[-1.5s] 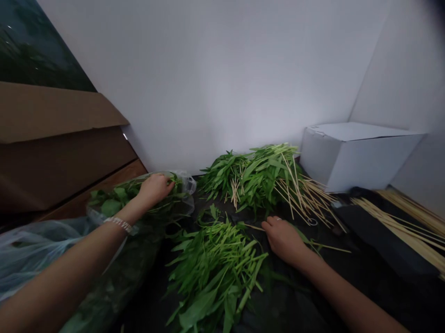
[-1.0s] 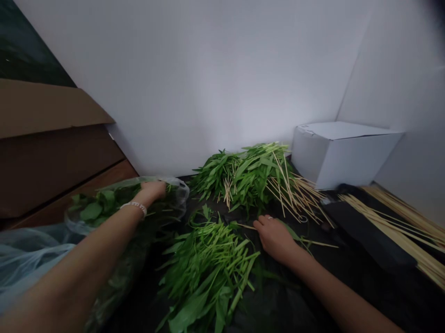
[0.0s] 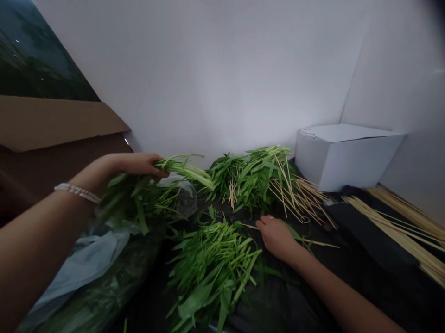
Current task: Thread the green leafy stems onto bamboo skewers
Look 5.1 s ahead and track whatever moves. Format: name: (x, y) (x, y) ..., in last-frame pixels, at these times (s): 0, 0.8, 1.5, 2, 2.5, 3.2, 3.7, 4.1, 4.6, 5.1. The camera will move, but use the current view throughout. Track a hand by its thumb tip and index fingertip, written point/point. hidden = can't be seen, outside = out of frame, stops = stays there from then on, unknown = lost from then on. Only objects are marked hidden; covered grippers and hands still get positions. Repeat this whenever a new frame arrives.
bunch of leafy green stems: (149, 183) (153, 207) (149, 213) stops
leafy green stem: hidden hidden (193, 198) (233, 221) (232, 218) (230, 216) (231, 224) (226, 224) (228, 218) (229, 225)
left hand: (168, 177)/(165, 176) (186, 209)/(189, 208) (197, 198)/(195, 198) (236, 219)/(242, 215) (225, 221)/(228, 211) (217, 223)/(222, 219) (225, 227)/(229, 222) (217, 224)/(220, 225) (188, 215)/(190, 211) (225, 228)/(226, 220)
right hand: (266, 230)/(260, 231) (265, 231)/(260, 231) (265, 231)/(260, 231) (243, 229)/(241, 220) (253, 217)/(250, 217) (254, 217)/(250, 214) (249, 223)/(243, 221) (253, 219)/(249, 217) (250, 221)/(247, 215) (245, 230)/(240, 223)

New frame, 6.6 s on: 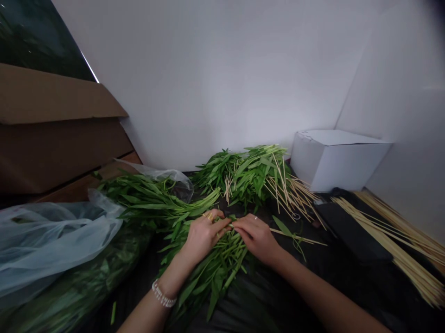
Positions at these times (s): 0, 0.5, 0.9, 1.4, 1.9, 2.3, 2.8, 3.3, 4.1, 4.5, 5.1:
leafy green stem: hidden hidden hidden hidden hidden hidden hidden hidden hidden (136, 115) (233, 229)
left hand: (229, 228)/(231, 221) (228, 231)/(231, 231) (195, 205)/(200, 208) (189, 207)/(189, 203) (189, 214)/(188, 208) (185, 204)/(184, 200) (191, 206)/(190, 205) (169, 197)/(168, 193) (202, 202)/(205, 200) (156, 124)/(165, 121) (249, 231)/(254, 226)
right hand: (238, 228)/(230, 228) (234, 230)/(233, 233) (241, 222)/(238, 223) (245, 222)/(251, 224) (246, 223)/(248, 227) (246, 223)/(247, 227) (245, 223)/(246, 227) (245, 222)/(246, 227) (244, 224)/(246, 228) (243, 225)/(242, 229) (242, 231)/(235, 223)

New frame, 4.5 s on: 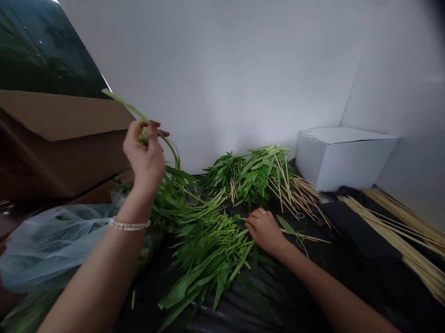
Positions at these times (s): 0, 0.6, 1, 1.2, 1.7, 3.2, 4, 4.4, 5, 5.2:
leafy green stem: (149, 130) (236, 227) (239, 212) (237, 212) (240, 202) (241, 207) (240, 209) (236, 207) (244, 202) (242, 208)
left hand: (165, 135)/(172, 132) (251, 228)/(256, 224) (191, 194)/(194, 187) (184, 194)/(187, 190) (198, 207)/(202, 206) (232, 211)/(230, 215) (227, 215)/(227, 217) (223, 204)/(222, 207) (209, 188)/(211, 191) (234, 200)/(229, 199)
right hand: (247, 223)/(247, 228) (244, 227)/(238, 221) (260, 200)/(256, 201) (263, 198)/(260, 200) (258, 202)/(255, 199) (255, 207)/(250, 201) (254, 209)/(249, 204) (250, 211)/(244, 206) (258, 201)/(254, 201) (252, 206)/(248, 206)

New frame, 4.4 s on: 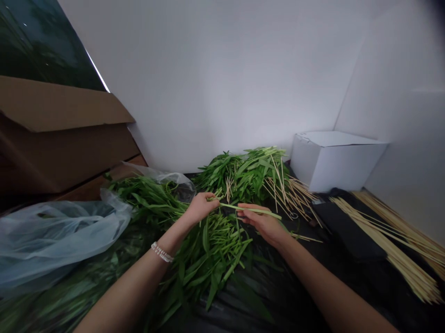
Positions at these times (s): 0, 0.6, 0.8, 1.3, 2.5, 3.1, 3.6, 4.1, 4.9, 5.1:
leafy green stem: (231, 206) (239, 202) (237, 208) (237, 209) (240, 210) (245, 210) hidden hidden hidden hidden
leafy green stem: hidden hidden hidden hidden hidden hidden (175, 212) (190, 235) (236, 215) (234, 211)
left hand: (218, 203)/(217, 207) (204, 186)/(206, 190) (229, 199)/(225, 198) (228, 212)/(232, 213) (239, 212)/(236, 219) (227, 200)/(228, 206) (193, 192)/(189, 196) (190, 243)/(185, 244) (219, 210)/(217, 200) (182, 190)/(182, 187)
right hand: (244, 211)/(239, 206) (253, 201)/(249, 200) (247, 206)/(243, 205) (252, 202)/(250, 203) (245, 210)/(244, 209) (246, 209)/(240, 206) (242, 217)/(242, 216) (246, 213)/(245, 202) (247, 205)/(245, 209) (254, 200)/(253, 203)

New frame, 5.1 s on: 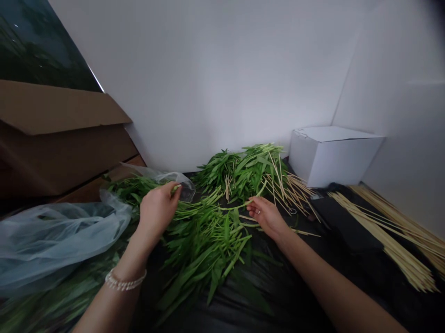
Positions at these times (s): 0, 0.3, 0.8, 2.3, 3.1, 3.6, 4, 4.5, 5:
leafy green stem: hidden hidden hidden hidden hidden hidden hidden (189, 204) (226, 211)
left hand: (181, 188)/(180, 186) (193, 195)/(193, 195) (220, 216)/(223, 218) (235, 213)/(235, 209) (196, 192)/(195, 196) (222, 224)/(216, 213) (204, 205)/(206, 206) (194, 204)/(194, 205) (225, 213)/(231, 211)
right hand: (252, 197)/(251, 200) (251, 198)/(249, 200) (247, 202)/(243, 202) (242, 208)/(240, 208) (248, 200)/(245, 202) (244, 212)/(242, 213) (241, 214)/(245, 217) (241, 214)/(244, 217) (238, 210)/(236, 213)

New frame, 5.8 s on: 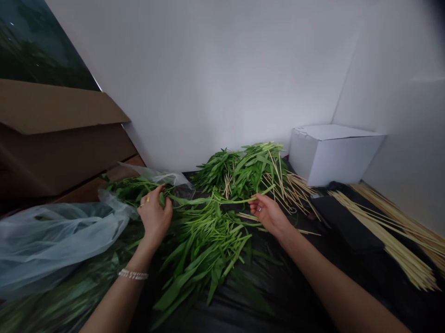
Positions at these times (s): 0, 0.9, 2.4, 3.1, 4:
leafy green stem: (229, 201) (228, 207) (226, 206) (226, 206) (233, 210)
left hand: (168, 197)/(166, 186) (220, 212)/(221, 207) (215, 202)/(220, 200) (213, 207)/(216, 208) (232, 210)/(228, 210)
right hand: (256, 194)/(254, 198) (252, 196)/(250, 200) (244, 205)/(242, 202) (243, 206)/(240, 203) (242, 209)/(241, 207)

